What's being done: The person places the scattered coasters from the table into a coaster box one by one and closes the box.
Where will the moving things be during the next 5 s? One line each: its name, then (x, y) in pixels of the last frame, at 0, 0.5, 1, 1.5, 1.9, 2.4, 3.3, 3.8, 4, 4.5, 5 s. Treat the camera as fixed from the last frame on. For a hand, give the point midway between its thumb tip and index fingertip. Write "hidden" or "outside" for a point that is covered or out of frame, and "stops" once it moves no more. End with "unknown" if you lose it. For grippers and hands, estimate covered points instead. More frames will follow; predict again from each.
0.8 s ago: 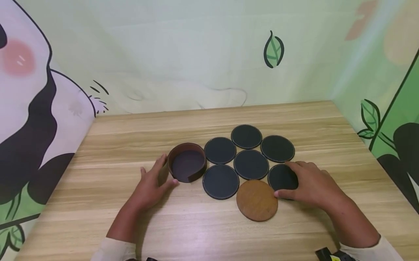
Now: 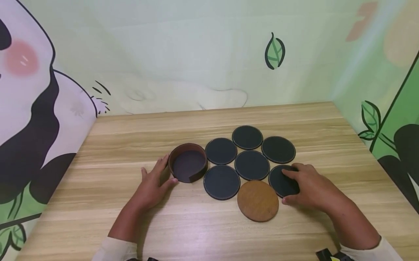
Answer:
black round coaster: (287, 181) (287, 181) (292, 177) (287, 169) (271, 161) (243, 156) (198, 155) (187, 159) (186, 159) (186, 160) (188, 164)
right hand: (274, 182) (274, 181) (277, 174) (271, 168) (258, 160) (233, 155) (191, 156) (181, 159) stops

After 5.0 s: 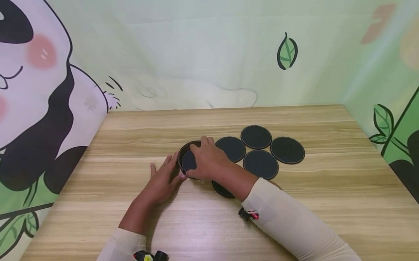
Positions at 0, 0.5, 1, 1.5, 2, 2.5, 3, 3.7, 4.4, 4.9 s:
right hand: (189, 157) (191, 155) (202, 148) (225, 138) (250, 138) (263, 139) (273, 147) stops

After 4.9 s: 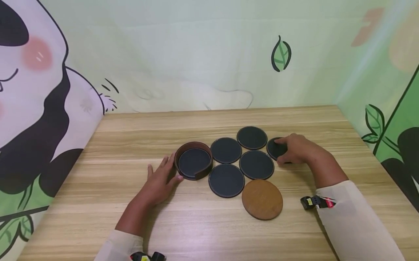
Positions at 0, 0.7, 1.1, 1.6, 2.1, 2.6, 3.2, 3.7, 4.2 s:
black round coaster: (283, 150) (283, 150) (285, 147) (285, 138) (272, 139) (253, 137) (228, 143) (210, 149) (196, 155)
right hand: (270, 150) (270, 149) (271, 145) (271, 137) (259, 138) (242, 135) (218, 142) (201, 149) (188, 154)

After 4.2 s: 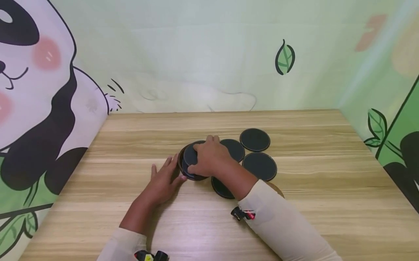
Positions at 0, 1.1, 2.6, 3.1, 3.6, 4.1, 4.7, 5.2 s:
right hand: (192, 155) (190, 157) (231, 135) (239, 135) (242, 139) (243, 139) (244, 134) (239, 130)

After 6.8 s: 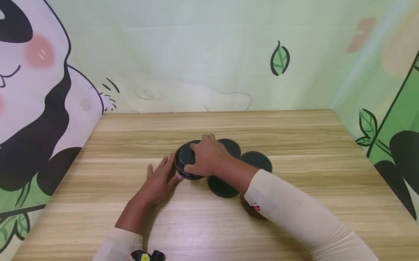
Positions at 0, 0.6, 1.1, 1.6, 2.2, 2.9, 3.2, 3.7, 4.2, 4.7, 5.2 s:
right hand: (189, 154) (188, 157) (188, 157) (188, 161) (202, 163) (231, 153) (238, 156) (240, 162) (240, 163) (242, 162) (242, 158)

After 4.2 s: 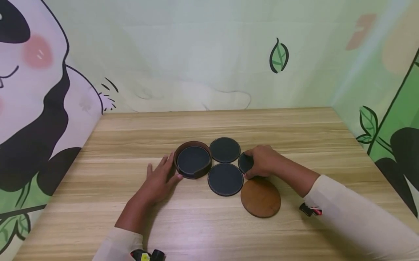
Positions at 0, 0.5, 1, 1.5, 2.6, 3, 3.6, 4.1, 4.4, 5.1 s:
black round coaster: (255, 164) (255, 163) (255, 160) (256, 159) (232, 150) (219, 148) (200, 150) (193, 155) (191, 157) (192, 160)
right hand: (240, 162) (241, 160) (241, 156) (242, 154) (219, 146) (207, 146) (190, 150) (184, 154) (183, 155) (188, 150)

